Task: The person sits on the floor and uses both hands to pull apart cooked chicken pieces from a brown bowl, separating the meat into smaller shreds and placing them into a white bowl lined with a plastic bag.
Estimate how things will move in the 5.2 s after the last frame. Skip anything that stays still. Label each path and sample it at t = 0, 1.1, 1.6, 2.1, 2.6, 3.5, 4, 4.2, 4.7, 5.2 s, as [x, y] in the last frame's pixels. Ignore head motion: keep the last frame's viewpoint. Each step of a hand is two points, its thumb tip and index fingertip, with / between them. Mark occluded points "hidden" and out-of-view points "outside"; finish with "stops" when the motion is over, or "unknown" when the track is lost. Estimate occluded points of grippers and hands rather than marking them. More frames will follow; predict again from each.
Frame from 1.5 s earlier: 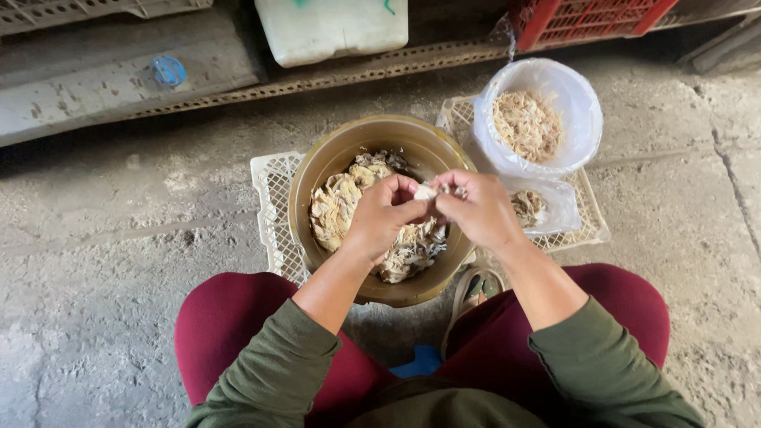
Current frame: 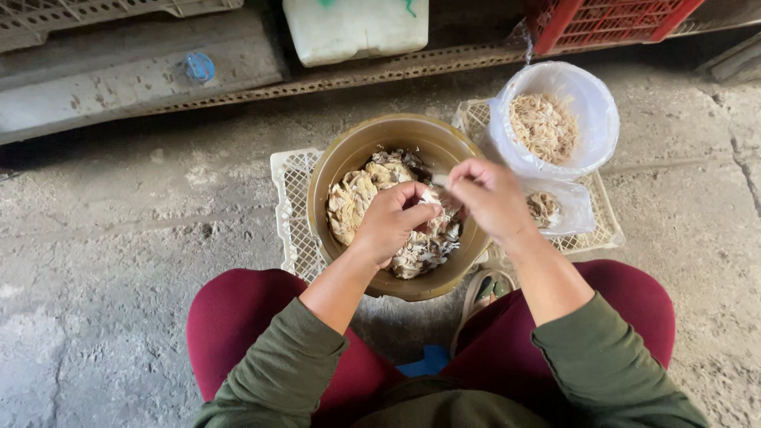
left hand: [436, 208]/[437, 204] [421, 200]/[423, 197] [429, 205]/[424, 186] [426, 202]/[426, 192] [429, 200]/[431, 199] [423, 200]/[420, 187] [426, 206]/[423, 188] [426, 204]/[429, 193] [426, 208]/[427, 204] [422, 207]/[420, 206]
right hand: [452, 187]/[450, 185] [439, 195]/[438, 200] [443, 198]/[437, 201] [437, 209]/[434, 204] [450, 183]/[447, 185] [451, 182]/[448, 182] [439, 210]/[443, 201] [442, 207]/[445, 203] [456, 184]/[450, 185] [432, 200]/[430, 197]

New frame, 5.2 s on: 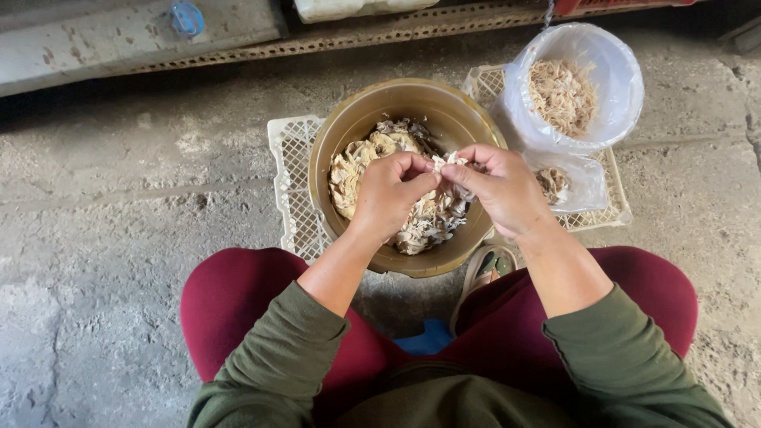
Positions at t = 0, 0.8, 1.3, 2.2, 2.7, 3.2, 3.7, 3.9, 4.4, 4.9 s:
small white chicken piece: [449, 163] [477, 165] [573, 92] hidden hidden hidden hidden hidden hidden hidden
left hand: [435, 177]/[433, 175] [440, 181]/[422, 173] [417, 185]/[407, 182] [363, 215]/[358, 214] [375, 205]/[371, 206] [379, 210]/[374, 200] [388, 228]/[390, 219] [374, 222]/[376, 216] [359, 205]/[361, 190] [374, 212]/[364, 198]
right hand: [447, 169]/[445, 166] [480, 148]/[476, 141] [608, 79]/[612, 57] [623, 93]/[591, 83] [459, 175]/[445, 161] [456, 200]/[432, 184] [420, 192]/[413, 159] [412, 191]/[408, 163] [389, 216]/[369, 192] [403, 207]/[382, 201]

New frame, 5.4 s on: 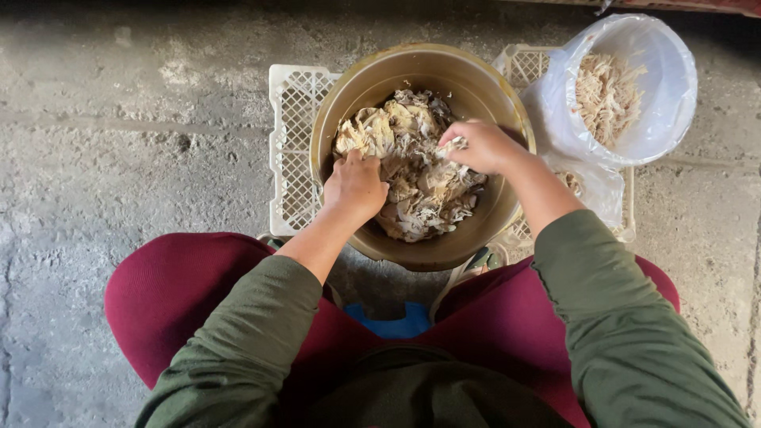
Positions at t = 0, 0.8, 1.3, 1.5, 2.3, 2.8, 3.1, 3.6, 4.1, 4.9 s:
large cooked chicken chunk: [453, 146] [454, 145] [466, 156] [471, 159] [470, 197] [445, 187] [456, 183] [452, 175] [429, 174] [439, 154]
chicken skin scrap: hidden hidden hidden [458, 146] [490, 141] [660, 175] [625, 195] [574, 198] hidden hidden
left hand: [385, 187]/[372, 167] [404, 173]/[395, 163] [435, 131]/[440, 135] [447, 171]/[446, 142] [476, 131]/[492, 121] [640, 184]/[638, 174] [617, 182]/[617, 171] [407, 139]/[408, 148] [406, 142]/[433, 142] [417, 147]/[438, 136]
right hand: [450, 158]/[443, 148] [455, 148]/[453, 138] [458, 151]/[448, 142] [471, 140]/[463, 137] [480, 158]/[463, 162] [440, 195]/[429, 186] [444, 188]/[435, 184] [456, 146]/[446, 144] [464, 146]/[451, 141] [466, 158]/[452, 142]

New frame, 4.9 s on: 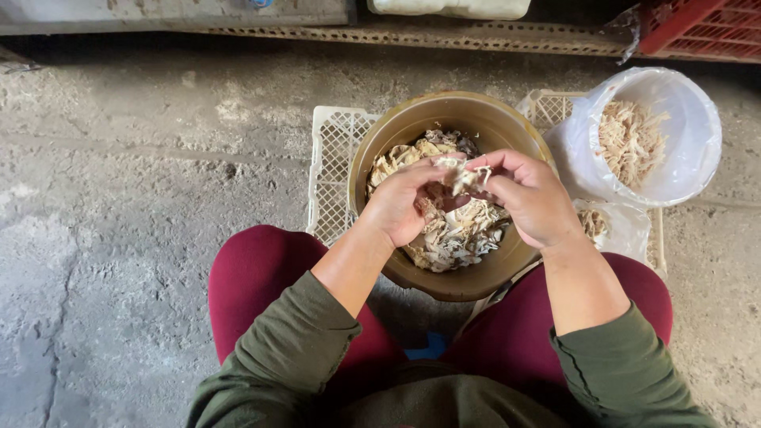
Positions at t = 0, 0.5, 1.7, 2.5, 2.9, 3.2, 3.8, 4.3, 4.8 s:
large cooked chicken chunk: [458, 177] [477, 182] [483, 182] [482, 182] [488, 178] [481, 182] [492, 184] [500, 178] [488, 183]
left hand: [437, 170]/[457, 160] [474, 197]/[473, 178] [473, 190]/[477, 178] [477, 190]/[480, 183] [482, 183]/[482, 180] [477, 194]/[480, 181] [479, 194]/[481, 182] [463, 172]/[467, 167] [486, 189]/[487, 184]
right hand: [483, 181]/[470, 166] [487, 180]/[488, 172] [494, 195]/[499, 175] [494, 189]/[486, 177] [503, 185]/[503, 176] [497, 190]/[494, 183] [491, 191]/[488, 182] [536, 168]/[523, 161] [495, 183]/[491, 185]

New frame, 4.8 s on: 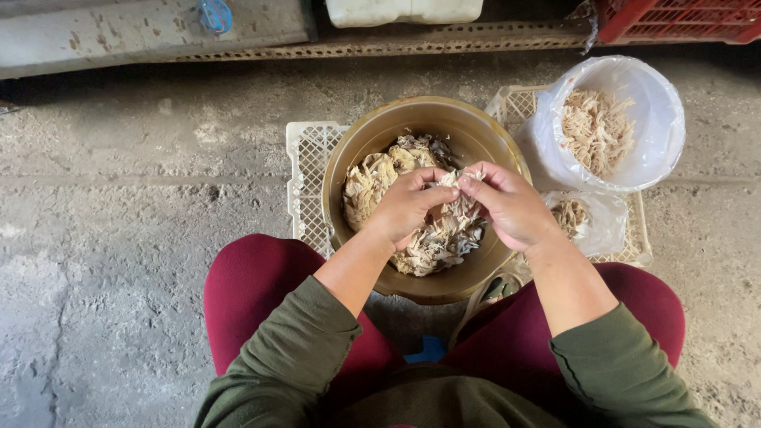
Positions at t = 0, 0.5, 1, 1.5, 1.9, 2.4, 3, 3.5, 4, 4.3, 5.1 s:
left hand: [455, 188]/[456, 183] [452, 189]/[456, 183] [448, 175]/[454, 187] [449, 197]/[450, 176] [454, 196]/[452, 181] [458, 196]/[455, 187] [453, 192]/[452, 191] [447, 174]/[448, 184] [426, 159]/[449, 171] [424, 158]/[446, 177] [446, 191]/[451, 181]
right hand: [463, 181]/[460, 183] [465, 194]/[463, 183] [461, 200]/[457, 176] [463, 195]/[460, 183] [474, 180]/[469, 168] [477, 177]/[475, 169] [464, 199]/[460, 188] [459, 195]/[456, 175] [463, 193]/[470, 180] [447, 203]/[446, 186] [459, 190]/[460, 184]

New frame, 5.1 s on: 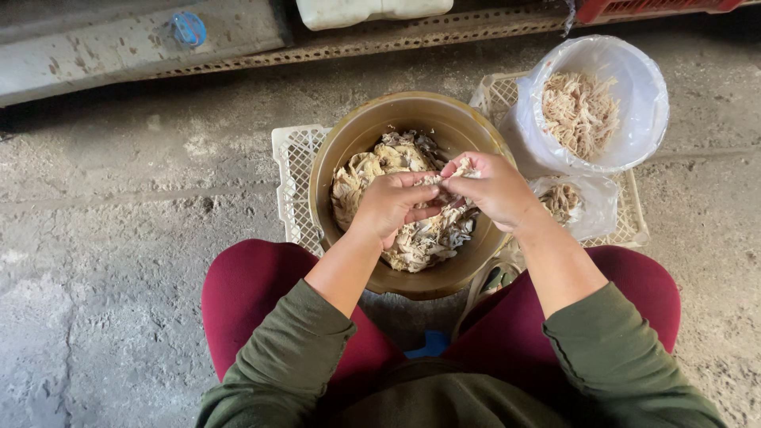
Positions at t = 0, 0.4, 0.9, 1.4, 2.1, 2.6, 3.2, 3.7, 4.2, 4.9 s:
large cooked chicken chunk: [452, 175] [453, 172] [681, 73] [655, 83] [582, 119] hidden hidden hidden hidden hidden
pale stringy chicken clump: hidden hidden hidden hidden hidden [464, 211] [430, 217] [440, 210] [432, 204] [428, 223]
left hand: [431, 188]/[436, 178] [438, 183]/[439, 174] [669, 70]/[655, 64] [591, 87]/[598, 69] [606, 82]/[593, 68] [412, 183]/[418, 172] [391, 171]/[396, 163] [384, 162]/[389, 154] [403, 180]/[408, 172] [401, 188]/[401, 183]
right hand: [444, 186]/[445, 179] [448, 180]/[446, 172] [685, 82]/[687, 58] [653, 82]/[652, 77] [614, 113]/[607, 101] [509, 150]/[500, 144] [442, 247]/[437, 203] [451, 222]/[454, 194] [443, 219]/[446, 202] [441, 227]/[436, 226]

